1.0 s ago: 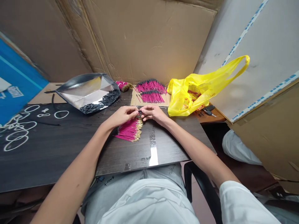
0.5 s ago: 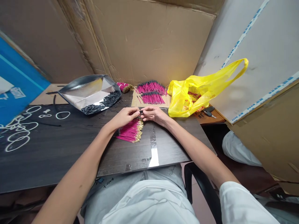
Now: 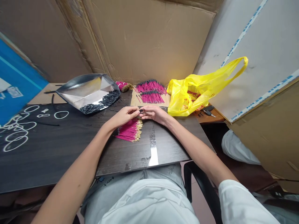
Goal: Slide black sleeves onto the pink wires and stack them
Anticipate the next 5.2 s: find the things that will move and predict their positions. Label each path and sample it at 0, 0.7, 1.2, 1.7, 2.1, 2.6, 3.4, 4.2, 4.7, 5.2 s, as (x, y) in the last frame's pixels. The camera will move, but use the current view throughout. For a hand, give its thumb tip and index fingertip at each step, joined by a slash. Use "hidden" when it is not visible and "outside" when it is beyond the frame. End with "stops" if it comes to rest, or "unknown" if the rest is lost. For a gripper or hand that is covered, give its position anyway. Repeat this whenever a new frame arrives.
small bunch of pink wires: (140, 111) (139, 110) (139, 110) (141, 112) (140, 109) (141, 107) (140, 109) (151, 105) (159, 94) (156, 97)
left hand: (142, 113)/(137, 118) (142, 112)/(136, 117) (141, 112)/(134, 117) (141, 114)/(138, 120) (142, 111)/(139, 118) (144, 111)/(140, 119) (142, 111)/(141, 111) (136, 104)/(136, 100) (129, 106)/(133, 103) (131, 115)/(132, 116)
right hand: (142, 110)/(141, 110) (141, 111)/(140, 109) (140, 113)/(138, 110) (142, 111)/(142, 111) (139, 111)/(142, 110) (139, 108)/(143, 111) (137, 115)/(140, 118) (147, 105)/(148, 110) (159, 97)/(160, 98) (155, 105)/(155, 106)

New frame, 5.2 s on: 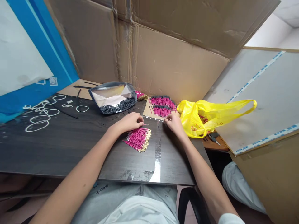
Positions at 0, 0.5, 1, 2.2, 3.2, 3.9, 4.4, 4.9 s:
small bunch of pink wires: hidden hidden (142, 130) (149, 126) stops
left hand: (143, 124)/(144, 124) (143, 131)/(143, 130) (145, 132)/(146, 133) (151, 127)/(149, 129) stops
right hand: (166, 119)/(166, 120) (158, 127)/(158, 127) (153, 129)/(152, 129) (152, 129)/(153, 128) (153, 128)/(153, 126) (152, 129)/(153, 126) stops

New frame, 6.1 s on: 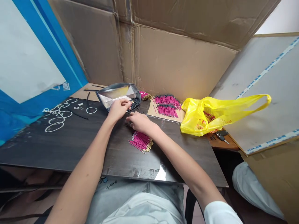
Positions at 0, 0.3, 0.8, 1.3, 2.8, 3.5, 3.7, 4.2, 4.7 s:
small bunch of pink wires: (130, 103) (129, 102) (137, 110) (151, 119) (152, 119) (152, 118) (152, 118) stops
small bunch of black sleeves: hidden hidden (145, 118) (157, 120) (155, 119) (154, 117) (154, 117) (152, 117) (156, 117)
left hand: (132, 104)/(131, 106) (131, 104)/(131, 106) (140, 111)/(139, 113) (153, 122)/(151, 123) (155, 121)/(153, 123) (154, 121)/(152, 122) (154, 121)/(152, 122) (152, 118)/(151, 120) (152, 117)/(151, 120)
right hand: (133, 123)/(128, 123) (131, 124)/(128, 125) (146, 122)/(146, 123) (155, 121)/(156, 121) (156, 122)/(154, 121) (157, 124)/(153, 121) (157, 124)/(154, 121) (154, 126)/(151, 123) (157, 121)/(156, 122)

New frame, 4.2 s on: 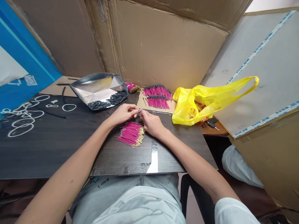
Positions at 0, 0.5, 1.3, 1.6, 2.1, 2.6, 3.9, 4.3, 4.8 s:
small bunch of pink wires: (139, 111) (139, 110) (140, 111) (140, 112) (140, 110) (140, 111) (140, 111) (141, 112) (135, 106)
small bunch of black sleeves: (141, 111) (145, 110) (145, 112) (145, 112) (144, 111) (143, 111) (144, 111) (144, 111) (138, 105)
left hand: (141, 112)/(139, 115) (141, 111)/(140, 114) (141, 113)/(141, 113) (141, 114)/(142, 114) (141, 114)/(142, 113) (141, 112)/(142, 113) (141, 114)/(142, 114) (140, 116)/(143, 115) (135, 108)/(137, 107)
right hand: (144, 120)/(140, 118) (146, 114)/(146, 116) (145, 115)/(146, 116) (145, 117)/(148, 117) (146, 116)/(146, 114) (147, 116)/(146, 113) (147, 112)/(147, 111) (145, 115)/(147, 110) (146, 112)/(145, 111)

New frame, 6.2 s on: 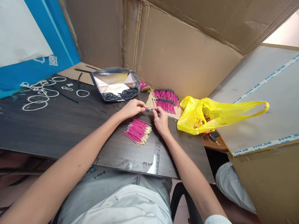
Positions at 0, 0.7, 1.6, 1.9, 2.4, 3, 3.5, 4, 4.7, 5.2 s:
small bunch of pink wires: (146, 109) (146, 111) (131, 96) (133, 96) (144, 110) (145, 112) (145, 113) (145, 112) (146, 111) (146, 108)
left hand: (146, 110)/(147, 110) (146, 112)/(148, 112) (132, 98)/(135, 97) (135, 99)/(137, 99) (143, 112)/(145, 113) (144, 114)/(145, 115) (144, 114)/(145, 115) (144, 115)/(145, 115) (145, 114)/(146, 115) (147, 109)/(147, 109)
right hand: (153, 110)/(152, 111) (152, 112)/(151, 108) (143, 105)/(140, 104) (141, 105)/(140, 104) (152, 111)/(150, 111) (152, 112)/(150, 112) (152, 112)/(150, 112) (152, 113)/(149, 113) (150, 112)/(148, 112) (149, 110)/(150, 110)

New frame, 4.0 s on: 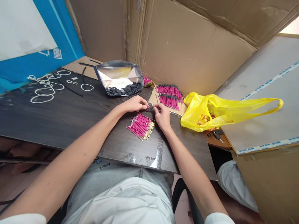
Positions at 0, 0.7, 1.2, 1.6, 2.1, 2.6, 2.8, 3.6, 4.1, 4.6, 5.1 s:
small bunch of pink wires: (148, 107) (149, 106) (149, 103) (152, 105) (153, 106) (152, 105) (152, 99) (150, 98) (175, 103) stops
left hand: (147, 110)/(148, 110) (148, 110)/(149, 110) (150, 104)/(150, 104) (152, 107)/(152, 108) (154, 109)/(149, 113) (154, 107)/(148, 111) (156, 100)/(151, 105) (154, 100)/(154, 101) (151, 96)/(152, 98) (137, 93)/(139, 94) (140, 100)/(142, 102)
right hand: (155, 108)/(152, 108) (153, 108)/(151, 107) (153, 105)/(153, 105) (155, 104)/(156, 104) (156, 104)/(156, 104) (156, 102)/(155, 103) (152, 103)/(150, 103) (148, 104)/(147, 107) (176, 101)/(173, 103) (177, 108)/(174, 107) (178, 109)/(176, 108)

